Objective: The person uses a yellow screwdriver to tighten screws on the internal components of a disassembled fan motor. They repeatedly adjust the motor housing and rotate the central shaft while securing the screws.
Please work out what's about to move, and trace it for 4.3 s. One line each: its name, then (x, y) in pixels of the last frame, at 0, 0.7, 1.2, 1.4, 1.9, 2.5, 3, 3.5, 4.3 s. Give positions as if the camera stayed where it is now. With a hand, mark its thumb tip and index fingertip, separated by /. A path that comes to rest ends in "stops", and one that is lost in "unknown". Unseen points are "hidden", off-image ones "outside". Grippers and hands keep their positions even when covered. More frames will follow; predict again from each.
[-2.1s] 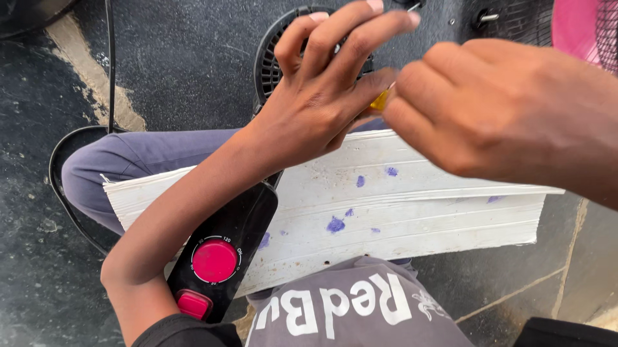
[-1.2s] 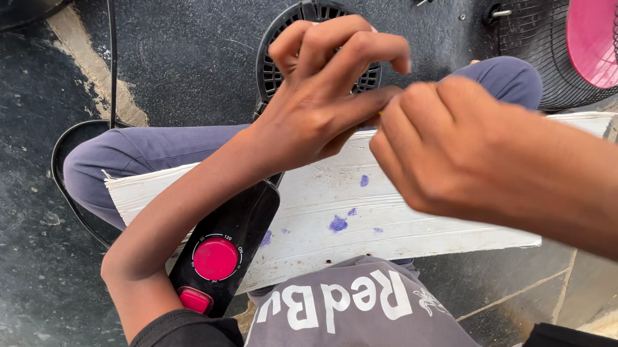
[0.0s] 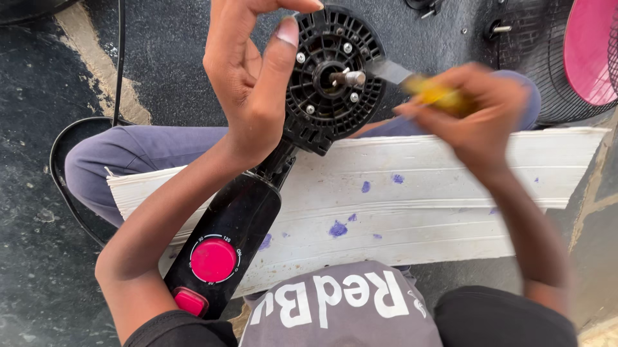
black fan motor with control column: (326, 87) (322, 77) (328, 67) (333, 62) (335, 64) (341, 66) (340, 60) (339, 63) (335, 67)
yellow screwdriver: (430, 90) (356, 100) (450, 67) (444, 37) (439, 11) outside (416, 80) (407, 91) (381, 89)
small silver screw: hidden hidden hidden (428, 63) (413, 41) outside hidden hidden hidden
left hand: (292, 26)/(312, 10) (272, 46)/(281, 6) outside (326, 73)/outside (317, 58)/(343, 7) (324, 52)/(341, 14) (321, 47)/(344, 10) (318, 55)/(343, 9) (310, 61)/(340, 12)
right hand: (410, 102)/(422, 91) (360, 111)/(368, 78) (433, 76)/(448, 67) (436, 65)/(436, 65) (418, 42)/(425, 38) (406, 3)/(413, 1) (414, 99)/(412, 86) (407, 110)/(405, 99) (385, 101)/(403, 67)

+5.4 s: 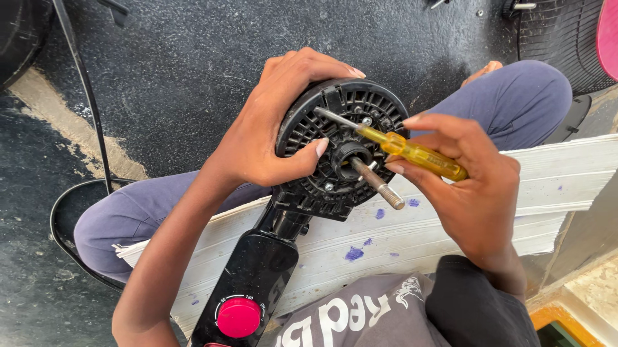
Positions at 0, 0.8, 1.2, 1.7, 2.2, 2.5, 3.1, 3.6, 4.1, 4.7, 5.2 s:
black fan motor with control column: (341, 159) (348, 157) (347, 149) (347, 150) (345, 149) stops
yellow screwdriver: (396, 145) (377, 48) stops
small silver screw: hidden hidden hidden (436, 167) (381, 169) (388, 162) (385, 167) (381, 167) (380, 165) (380, 161) (379, 158)
left hand: (314, 152)/(341, 84) (323, 154)/(352, 75) (326, 146)/(349, 72) (327, 148)/(348, 71) (324, 147)/(345, 71) (323, 148)/(344, 72) (326, 149)/(344, 69) (321, 155)/(343, 66) (325, 159)/(342, 68) stops
right hand: (399, 164)/(416, 126) (385, 57)/(401, 31) (376, 164)/(383, 142) (433, 173)/(447, 161) (391, 179)/(391, 156) (384, 168)/(397, 151) (382, 180)/(394, 168) (374, 183)/(389, 171) (373, 181)/(384, 163) (375, 176)/(384, 149) (383, 167)/(394, 142)

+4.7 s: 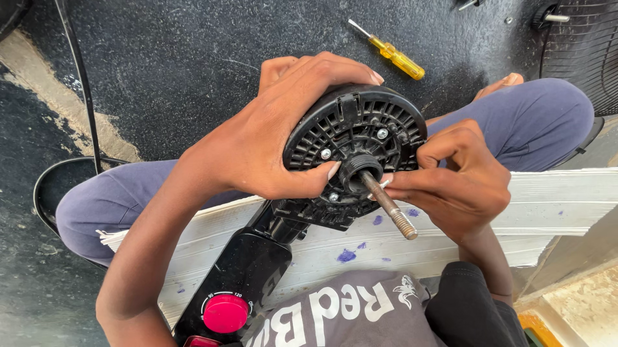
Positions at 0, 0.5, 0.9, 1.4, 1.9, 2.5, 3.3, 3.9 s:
black fan motor with control column: (352, 169) (350, 172) (342, 181) (344, 186) (338, 183) (333, 179) (335, 172) (341, 173)
yellow screwdriver: (388, 51) (388, 51) (388, 51) (388, 51) (388, 51) (391, 41) (392, 101) (392, 101)
left hand: (331, 179)/(360, 85) (330, 180)/(357, 88) (321, 187)/(352, 97) (324, 192)/(357, 104) (312, 191)/(347, 105) (307, 185)/(339, 97) (310, 173)/(347, 89) (319, 177)/(352, 89)
right hand: (379, 196)/(392, 172) (389, 187)/(403, 165) (367, 192)/(417, 113) (370, 196)/(400, 118) (384, 206)/(402, 125) (405, 67)/(420, 48) (385, 214)/(371, 203) (396, 199)/(388, 189)

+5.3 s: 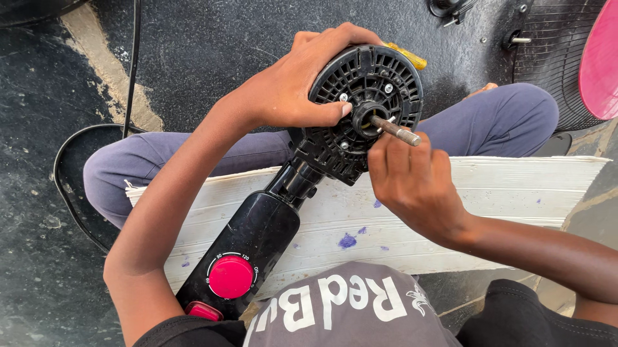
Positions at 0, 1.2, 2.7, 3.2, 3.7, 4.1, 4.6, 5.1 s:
black fan motor with control column: (363, 118) (361, 121) (360, 121) (359, 118) (361, 118) (361, 118) (361, 119) (348, 138)
yellow screwdriver: (400, 52) (400, 52) (545, 186) (475, 172) (474, 175) (462, 184) (455, 192) (442, 163)
right hand: (401, 141)/(401, 131) (404, 138)/(394, 120) (516, 199)/(504, 166) (454, 171)/(450, 143) (449, 179)/(446, 147) (431, 182)/(440, 156) (421, 178)/(431, 157) (408, 162)/(436, 149)

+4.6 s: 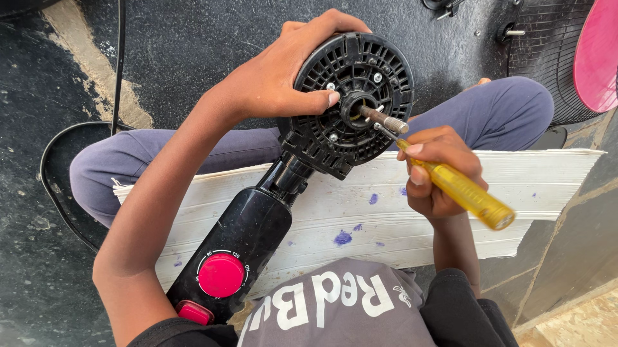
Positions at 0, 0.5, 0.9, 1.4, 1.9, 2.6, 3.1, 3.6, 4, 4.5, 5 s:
black fan motor with control column: (351, 108) (332, 117) stops
yellow screwdriver: (446, 178) (432, 152) (449, 159) (474, 169) hidden hidden (423, 150) (439, 155) (431, 159) (426, 153) (418, 169)
right hand: (412, 166)/(422, 145) (399, 151)/(426, 136) (418, 138)/(441, 130) (414, 146)/(448, 136) (418, 156)/(444, 137) (421, 145)/(436, 143) (403, 151)/(438, 133) (416, 157)/(439, 140) (406, 158)/(432, 148) (409, 158)/(431, 149) (407, 205)/(440, 196)

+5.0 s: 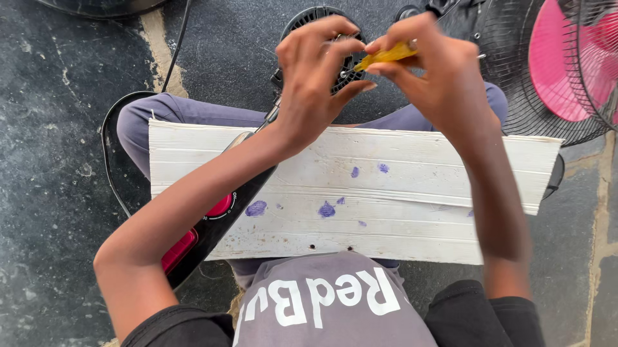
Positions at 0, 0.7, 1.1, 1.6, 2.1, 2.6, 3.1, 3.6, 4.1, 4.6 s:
black fan motor with control column: (323, 60) (335, 59) (336, 56) (333, 54) (327, 55) (332, 53) (332, 55) (329, 54) stops
yellow screwdriver: (384, 58) (376, 61) (372, 63) hidden hidden hidden (360, 63) (361, 63) (361, 64) hidden
left hand: (374, 82)/(358, 44) (354, 99)/(325, 20) (355, 97)/(324, 24) (353, 95)/(326, 21) (350, 96)/(322, 22) (355, 96)/(328, 22) (355, 95)/(327, 22) (352, 94)/(326, 22) (352, 91)/(325, 18) (347, 89)/(325, 27)
right hand: (374, 62)/(392, 40) (377, 53)/(385, 58) (381, 56)/(399, 34) (382, 58)/(412, 51) (372, 53)/(406, 51) (386, 61)/(394, 50) (396, 65)/(402, 55) (380, 63)/(401, 63) (394, 57)/(390, 46) (362, 54)/(373, 27)

